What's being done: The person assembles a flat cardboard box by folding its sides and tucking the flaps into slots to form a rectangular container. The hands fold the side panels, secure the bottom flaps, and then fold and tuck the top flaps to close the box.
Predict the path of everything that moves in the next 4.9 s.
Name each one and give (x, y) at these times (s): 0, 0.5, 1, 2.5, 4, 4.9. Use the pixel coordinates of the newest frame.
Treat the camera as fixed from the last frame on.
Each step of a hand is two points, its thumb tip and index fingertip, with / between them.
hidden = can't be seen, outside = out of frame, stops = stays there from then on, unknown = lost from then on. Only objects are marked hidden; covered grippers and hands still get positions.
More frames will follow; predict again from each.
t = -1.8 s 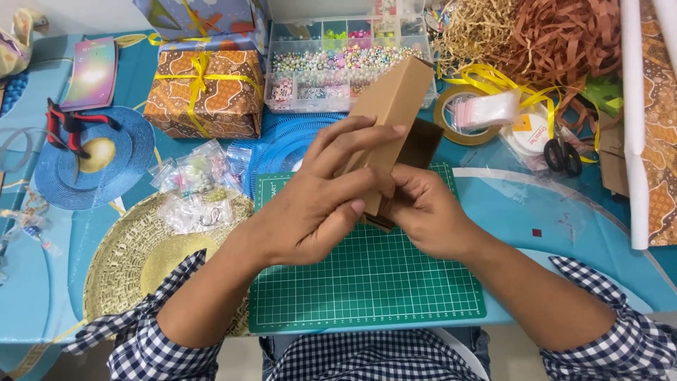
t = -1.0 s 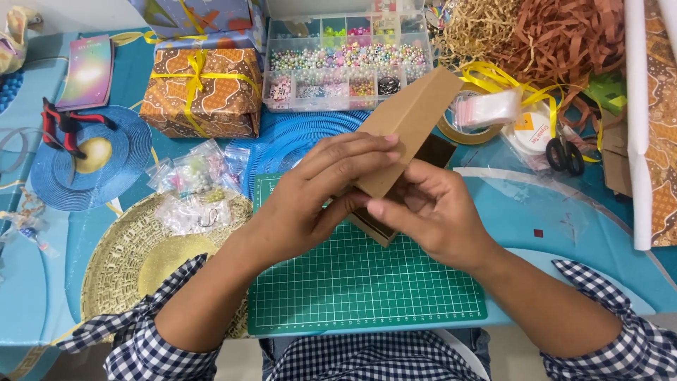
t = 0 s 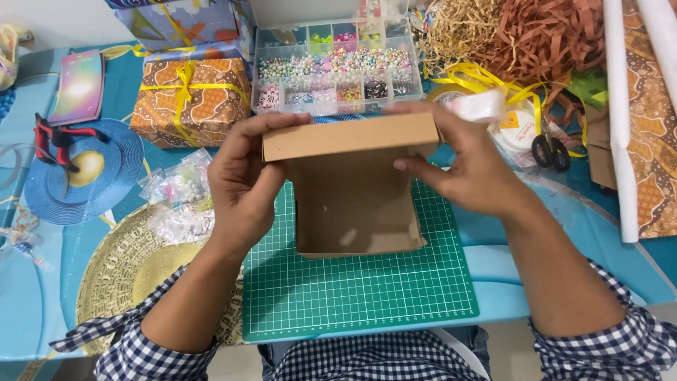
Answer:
brown cardboard box: (354, 182) (362, 203) (356, 187) (353, 190) (345, 149) (367, 143)
left hand: (283, 155)/(290, 121) (428, 170)/(442, 161) (391, 120)/(404, 129) (410, 135)/(399, 134) (412, 138)/(415, 125) (427, 160)/(409, 149)
right hand: (399, 161)/(390, 109) (409, 181)/(409, 130) (423, 156)/(430, 144) (421, 147)/(429, 146) (429, 135)/(431, 133) (446, 128)/(426, 93)

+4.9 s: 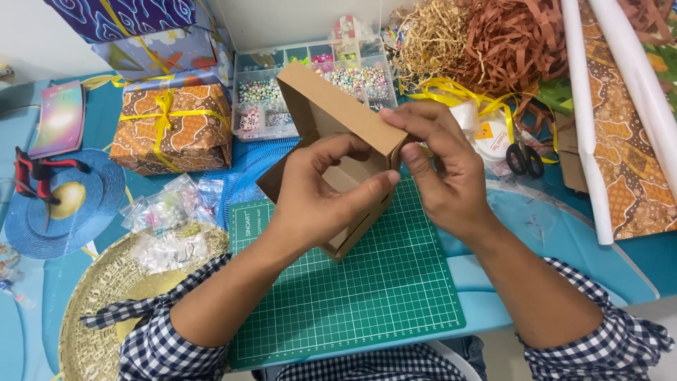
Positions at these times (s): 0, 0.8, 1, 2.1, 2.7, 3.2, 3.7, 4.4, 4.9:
brown cardboard box: (333, 164) (333, 166) (340, 165) (351, 196) (303, 160) stops
bunch of tan shredded paper: (432, 44) (432, 44) (432, 44) (432, 44) (432, 44) (432, 44) (417, 36) outside hidden
left hand: (393, 177)/(377, 167) (303, 130)/(309, 134) (278, 151)/(243, 100) (294, 186)/(278, 136) (259, 171)/(188, 125) (361, 256)/(352, 210) (369, 294)/(390, 289) (354, 285)/(374, 271) (354, 282)/(366, 272)
right hand: (407, 146)/(388, 113) (384, 150)/(395, 94) (410, 128)/(412, 89) (418, 135)/(416, 104) (404, 134)/(410, 100) (539, 36)/(546, 8) (452, 36)/outside outside unknown

